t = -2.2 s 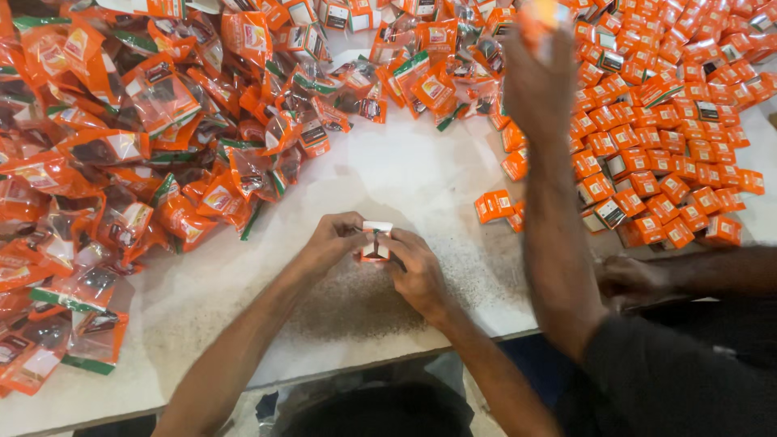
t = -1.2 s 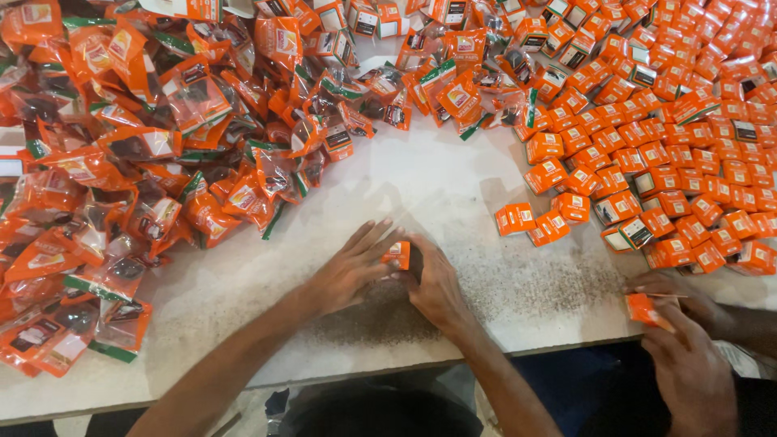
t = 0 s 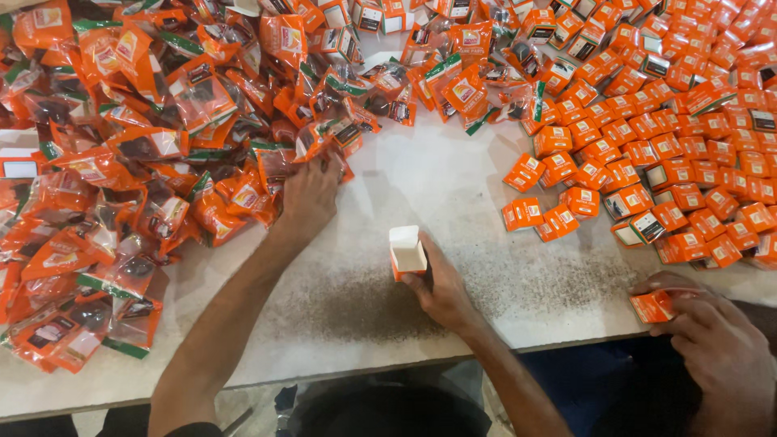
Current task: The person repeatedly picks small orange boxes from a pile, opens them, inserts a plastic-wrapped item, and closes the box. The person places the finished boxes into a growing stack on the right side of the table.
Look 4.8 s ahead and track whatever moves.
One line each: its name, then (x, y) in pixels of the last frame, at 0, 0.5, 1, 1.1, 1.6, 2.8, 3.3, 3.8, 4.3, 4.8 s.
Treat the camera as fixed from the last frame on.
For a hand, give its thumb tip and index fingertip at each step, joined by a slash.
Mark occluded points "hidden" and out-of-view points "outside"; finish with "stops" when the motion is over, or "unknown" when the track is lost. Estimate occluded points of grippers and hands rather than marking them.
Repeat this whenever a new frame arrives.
small orange box: (408, 252) (414, 262) (408, 257) (405, 256) (403, 253) (412, 263) (458, 211) (493, 165) stops
small orange box: hidden hidden hidden hidden hidden hidden hidden hidden (422, 246) (413, 259)
orange plastic-wrapped item: (330, 152) (400, 285) (410, 257) (406, 255) hidden hidden hidden hidden hidden hidden
orange plastic-wrapped item: hidden (324, 155) (324, 155) (324, 155) (324, 155) (324, 155) (324, 155) (324, 155) (325, 153) (387, 254)
left hand: (331, 188)/(331, 156) (397, 287)/(393, 273) (403, 260)/(395, 240) (401, 258)/(387, 227) (402, 259)/(403, 249) (398, 279)/(399, 272) (382, 209)/(389, 187) (349, 53)/(360, 21) (348, 197)/(345, 159) (372, 261)/(369, 250)
right hand: (407, 274)/(424, 230) (409, 279)/(414, 248) (406, 282)/(411, 247) (404, 282)/(414, 246) (412, 276)/(413, 251) (407, 282)/(422, 239) (424, 262)/(455, 220) (421, 261)/(446, 222) (418, 265)/(438, 227) (412, 281)/(418, 250)

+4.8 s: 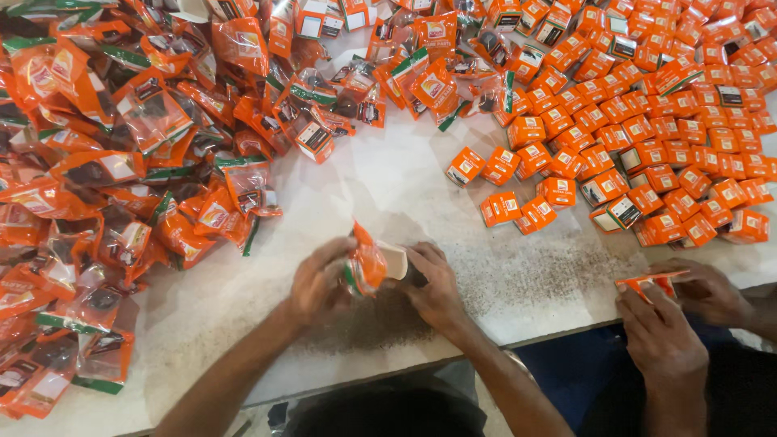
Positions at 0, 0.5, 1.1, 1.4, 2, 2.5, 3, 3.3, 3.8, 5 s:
small orange box: (393, 262) (393, 260) (387, 254) (385, 251) (386, 256) (390, 269) (400, 263) (396, 263) (477, 184) (477, 184)
orange plastic-wrapped item: (364, 261) (387, 268) (386, 255) (380, 252) hidden hidden hidden hidden hidden hidden
orange plastic-wrapped item: (311, 136) (311, 136) (311, 136) (311, 136) (311, 136) (311, 136) (311, 136) (311, 136) (311, 136) (318, 156)
left hand: (351, 269)/(346, 259) (379, 285)/(384, 261) (381, 256)/(382, 246) (379, 259)/(384, 246) (375, 245)/(384, 248) (381, 281)/(392, 260) (376, 279)/(386, 268) (376, 285)/(383, 262) (294, 42)/outside (350, 174)/(351, 158)
right hand: (394, 284)/(398, 252) (399, 282)/(400, 248) (390, 279)/(403, 247) (402, 280)/(390, 248) (390, 280)/(392, 251) (399, 278)/(403, 259) (397, 276)/(410, 248) (407, 271)/(410, 232) (408, 256)/(436, 215) (388, 276)/(400, 242)

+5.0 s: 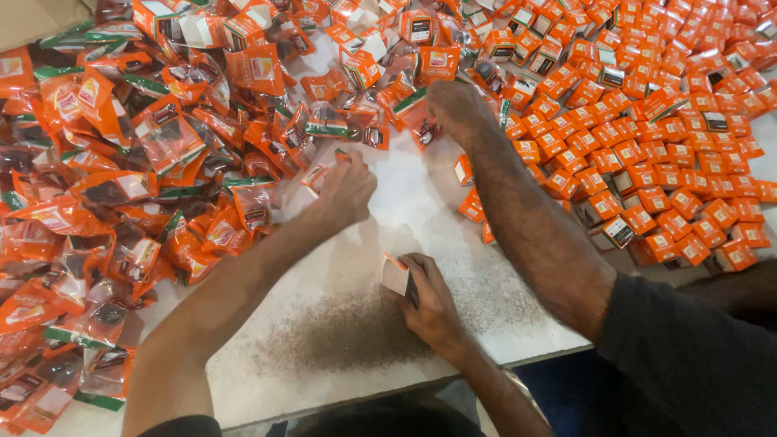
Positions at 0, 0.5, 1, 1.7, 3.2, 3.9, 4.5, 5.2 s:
small orange box: (397, 276) (392, 274) (400, 283) (391, 274) (387, 283) (400, 285) (445, 225) (468, 217)
orange plastic-wrapped item: (323, 177) (353, 241) (388, 284) (391, 277) hidden hidden hidden hidden
left hand: (354, 195)/(355, 179) (348, 257)/(351, 235) (376, 299)/(388, 274) (384, 270)/(372, 242) (376, 303)/(391, 278) (373, 307)/(392, 282) (335, 231)/(338, 206) (268, 39)/(232, 12)
right hand: (390, 294)/(402, 260) (390, 293)/(410, 257) (395, 294)/(398, 270) (389, 296)/(405, 262) (396, 295)/(407, 262) (411, 296)/(400, 270) (425, 255)/(447, 214) (467, 113)/(471, 93)

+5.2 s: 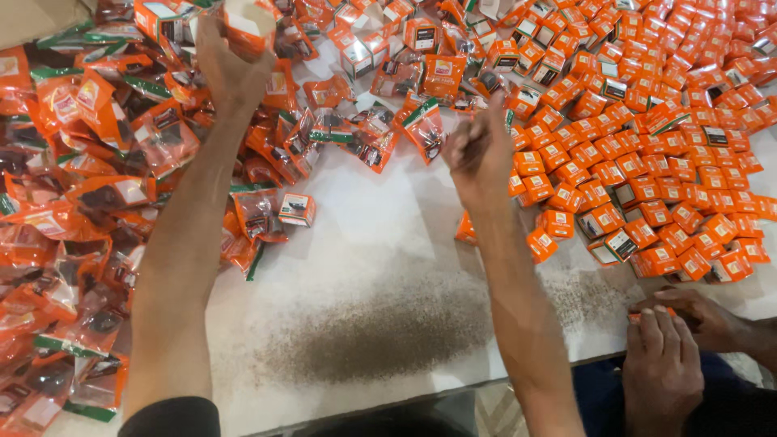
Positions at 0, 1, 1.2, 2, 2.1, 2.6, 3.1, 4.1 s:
small orange box: (246, 27) (389, 290) (387, 292) (390, 294) (385, 291) (382, 287) (384, 294) (439, 239)
orange plastic-wrapped item: (374, 143) (382, 154) (378, 206) (389, 296) (386, 293) hidden hidden hidden
left hand: (273, 45)/(237, 17) (370, 168)/(384, 154) (363, 210)/(375, 198) (376, 290)/(379, 274) (380, 287)/(371, 252) (365, 290)/(380, 279) (370, 306)/(389, 285) (363, 272)/(366, 251)
right hand: (473, 124)/(476, 103) (391, 313)/(400, 278) (387, 314)/(399, 282) (385, 312)/(390, 284) (385, 311)/(394, 281) (395, 307)/(388, 280) (394, 309)/(396, 286) (427, 257)/(440, 225)

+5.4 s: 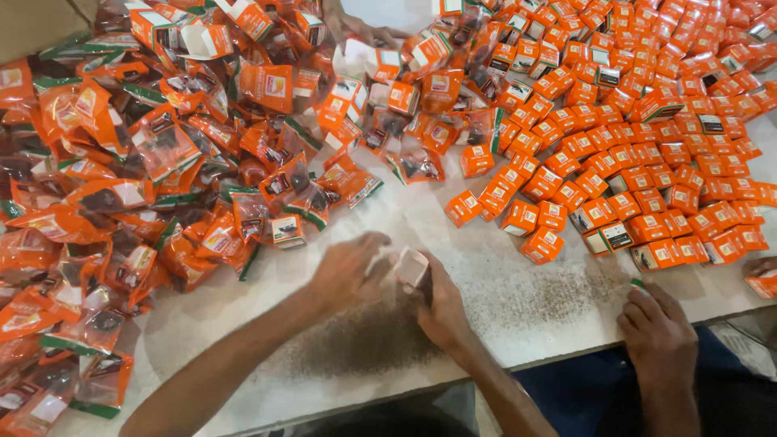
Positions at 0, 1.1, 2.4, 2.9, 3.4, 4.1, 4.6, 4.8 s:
small orange box: (412, 269) (405, 301) (383, 292) (398, 297) (398, 292) (386, 299) (503, 240) (503, 240)
small orange box: hidden hidden (156, 333) (156, 333) (156, 333) (156, 333) (165, 317) (294, 321)
orange plastic-wrapped item: (378, 262) (389, 300) hidden hidden hidden hidden hidden hidden
left hand: (387, 257)/(386, 235) (374, 320)/(391, 291) (381, 289)/(386, 287) (386, 314)/(392, 296) (384, 306)/(387, 295) (364, 337)/(388, 310) (191, 330)/(161, 300) (296, 335)/(288, 304)
right hand: (404, 281)/(419, 245) (404, 311)/(403, 279) (400, 313)/(391, 291) (401, 310)/(409, 284) (397, 309)/(405, 278) (402, 312)/(397, 277) (391, 297)/(416, 261) (365, 334)/(365, 291)

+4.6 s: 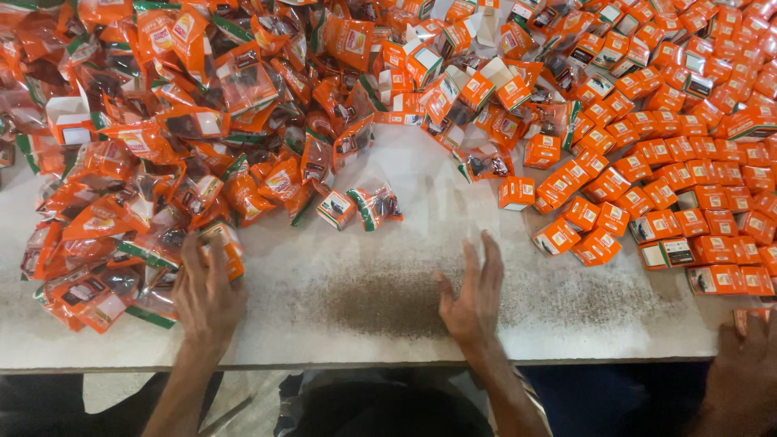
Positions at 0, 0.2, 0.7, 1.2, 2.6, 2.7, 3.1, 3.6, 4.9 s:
small orange box: (222, 249) (341, 276) (434, 276) (438, 268) (427, 267) (430, 266) (437, 273) (435, 263) (543, 223)
small orange box: hidden hidden hidden hidden hidden hidden hidden (362, 181) (448, 272)
orange plastic-wrapped item: (376, 205) (376, 205) (392, 209) (432, 285) hidden hidden hidden hidden hidden
orange plastic-wrapped item: (483, 161) (483, 161) (483, 161) (483, 161) (483, 161) (483, 161) (483, 161) (483, 161) (434, 203)
left hand: (239, 268)/(218, 233) (336, 292)/(334, 260) (386, 221)/(399, 198) (412, 297)/(428, 281) (424, 262)/(427, 259) (424, 267)/(431, 254) (423, 288)/(431, 274) (407, 280)/(418, 261) (421, 218)/(430, 197)
right hand: (433, 274)/(466, 242) (400, 304)/(410, 262) (420, 294)/(436, 262) (435, 297)/(439, 266) (439, 291)/(441, 263) (431, 291)/(438, 264) (432, 287)/(451, 259) (444, 284)/(456, 245) (433, 294)/(454, 264)

